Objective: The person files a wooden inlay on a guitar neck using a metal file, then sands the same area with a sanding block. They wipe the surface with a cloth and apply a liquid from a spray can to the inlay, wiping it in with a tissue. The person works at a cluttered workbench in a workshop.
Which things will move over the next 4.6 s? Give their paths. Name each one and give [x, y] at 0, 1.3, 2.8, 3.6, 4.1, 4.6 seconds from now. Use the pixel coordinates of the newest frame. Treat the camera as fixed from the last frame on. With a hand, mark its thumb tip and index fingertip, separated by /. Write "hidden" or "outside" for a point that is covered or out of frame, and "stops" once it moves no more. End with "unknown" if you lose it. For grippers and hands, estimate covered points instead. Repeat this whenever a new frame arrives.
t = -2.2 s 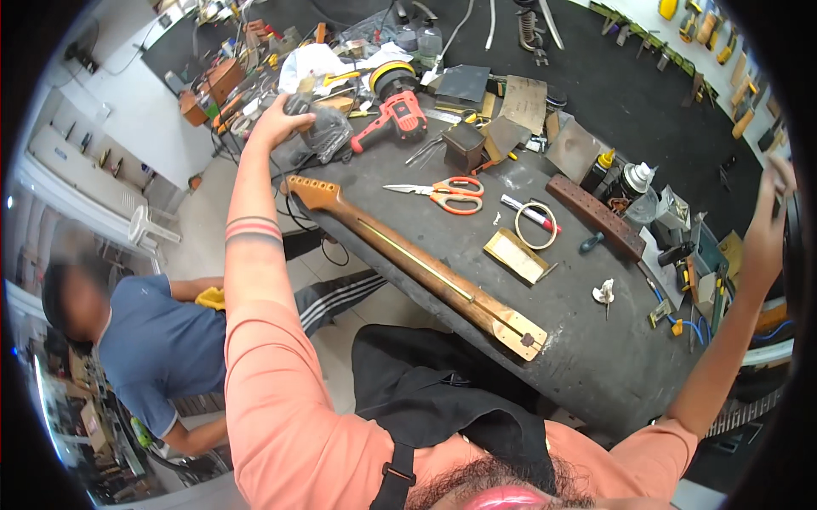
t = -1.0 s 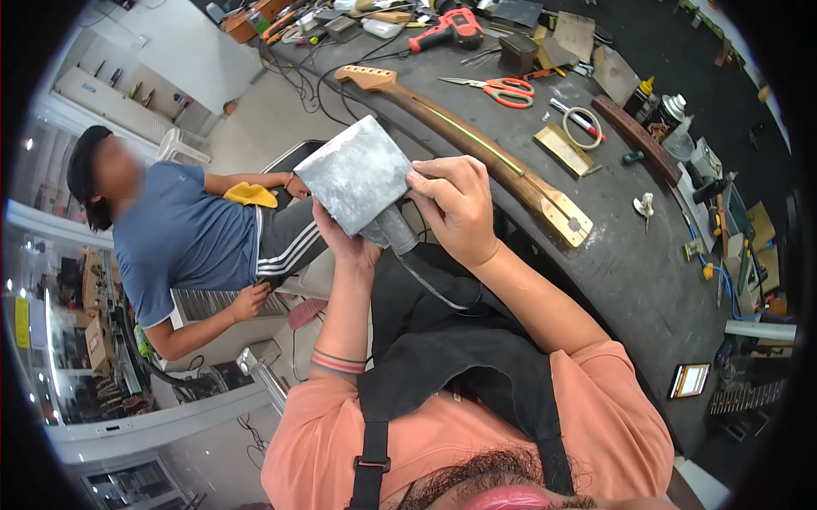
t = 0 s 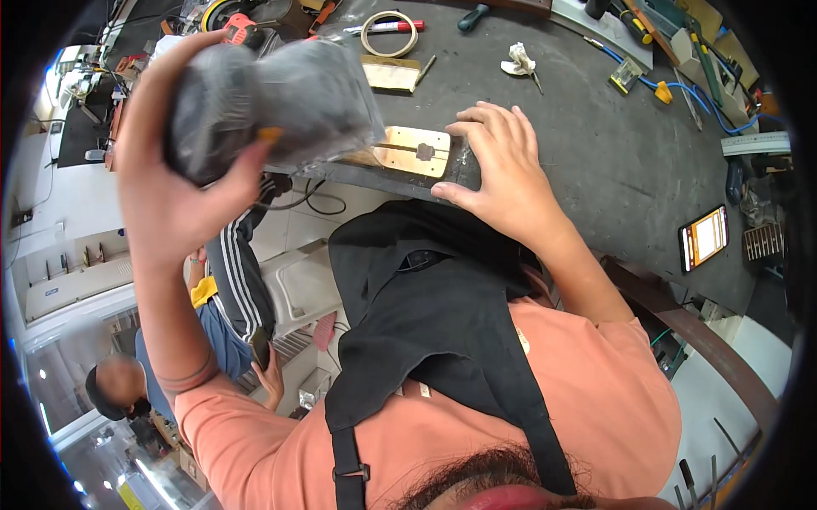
dusty grey electric palm sander: [271, 108] [385, 116] [366, 120] [373, 122] [359, 125] [370, 127]
left hand: [240, 143]/[212, 38] [375, 137]/[428, 48] [363, 122]/[403, 37] [360, 131]/[408, 38] [354, 133]/[395, 44] [362, 130]/[390, 39]

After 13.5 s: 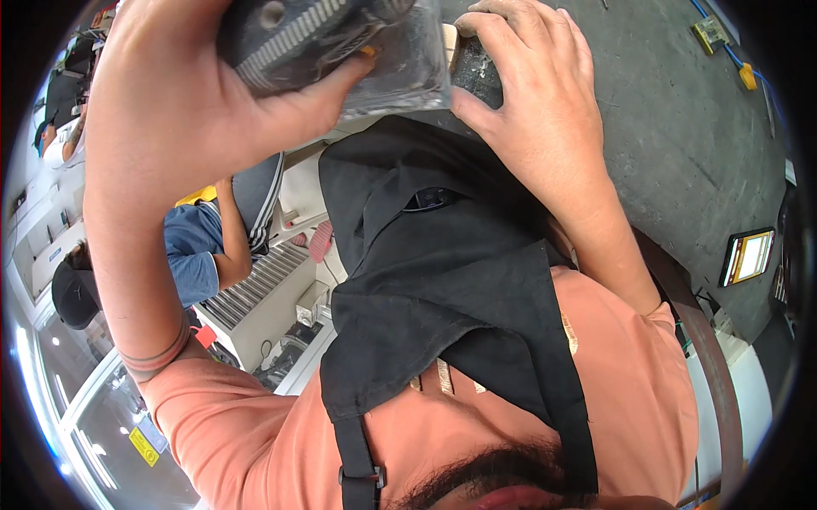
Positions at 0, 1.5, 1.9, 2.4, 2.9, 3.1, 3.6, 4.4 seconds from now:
dusty grey electric palm sander: hidden [351, 33] [365, 38] [340, 37] [323, 39] [329, 58] [302, 43] [289, 35]

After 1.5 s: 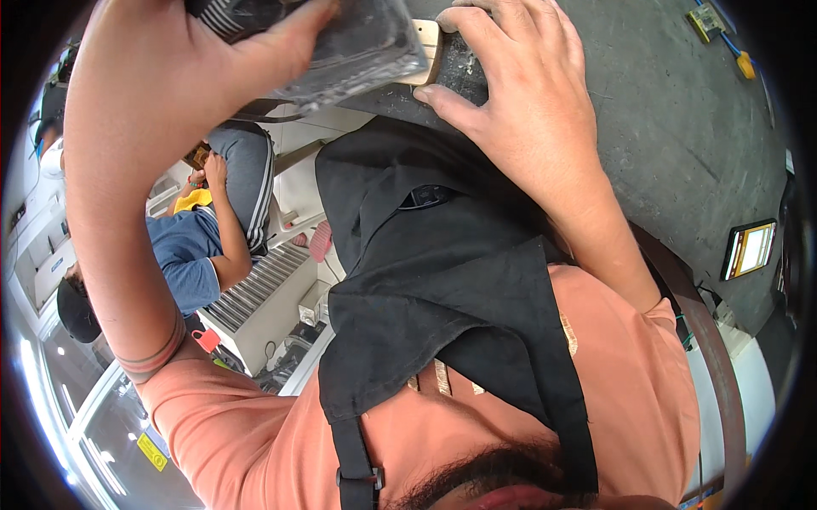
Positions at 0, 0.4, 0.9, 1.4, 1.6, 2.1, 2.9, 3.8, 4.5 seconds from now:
dusty grey electric palm sander: [325, 36] [340, 40] [316, 40] [300, 43] [307, 61] [281, 49] [268, 42] [279, 66] [292, 61]
left hand: [299, 68]/outside [278, 80]/outside [268, 82]/outside [261, 78]/outside [257, 80]/outside [243, 88]/outside [227, 81]/outside [233, 109]/outside [251, 96]/outside

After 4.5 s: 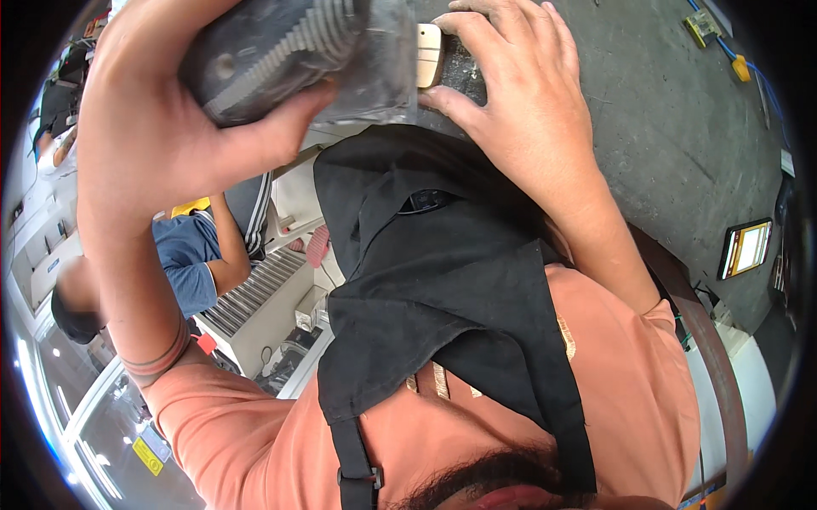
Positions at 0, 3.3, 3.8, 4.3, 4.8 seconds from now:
dusty grey electric palm sander: [304, 60] hidden hidden hidden [315, 73]

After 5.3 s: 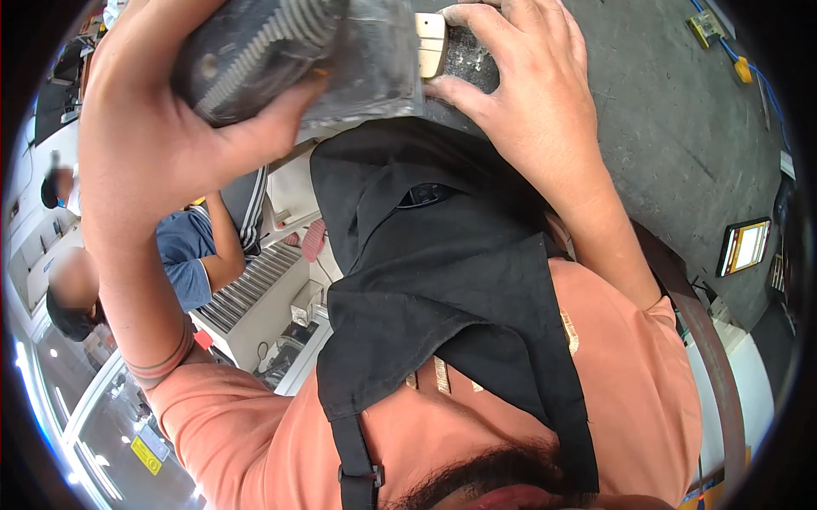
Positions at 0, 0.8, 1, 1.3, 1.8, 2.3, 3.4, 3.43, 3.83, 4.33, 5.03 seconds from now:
dusty grey electric palm sander: [301, 59] [302, 54] [301, 49] [286, 50] [299, 33] [303, 33] [339, 34] [320, 36] [335, 28] [314, 30] [344, 33]
left hand: [322, 90]/outside [308, 99]/outside [291, 90]/outside [305, 71]/outside [309, 48]/outside [307, 68]/outside [316, 70]/outside [319, 65]/outside [338, 54]/outside [313, 49]/outside [335, 68]/outside

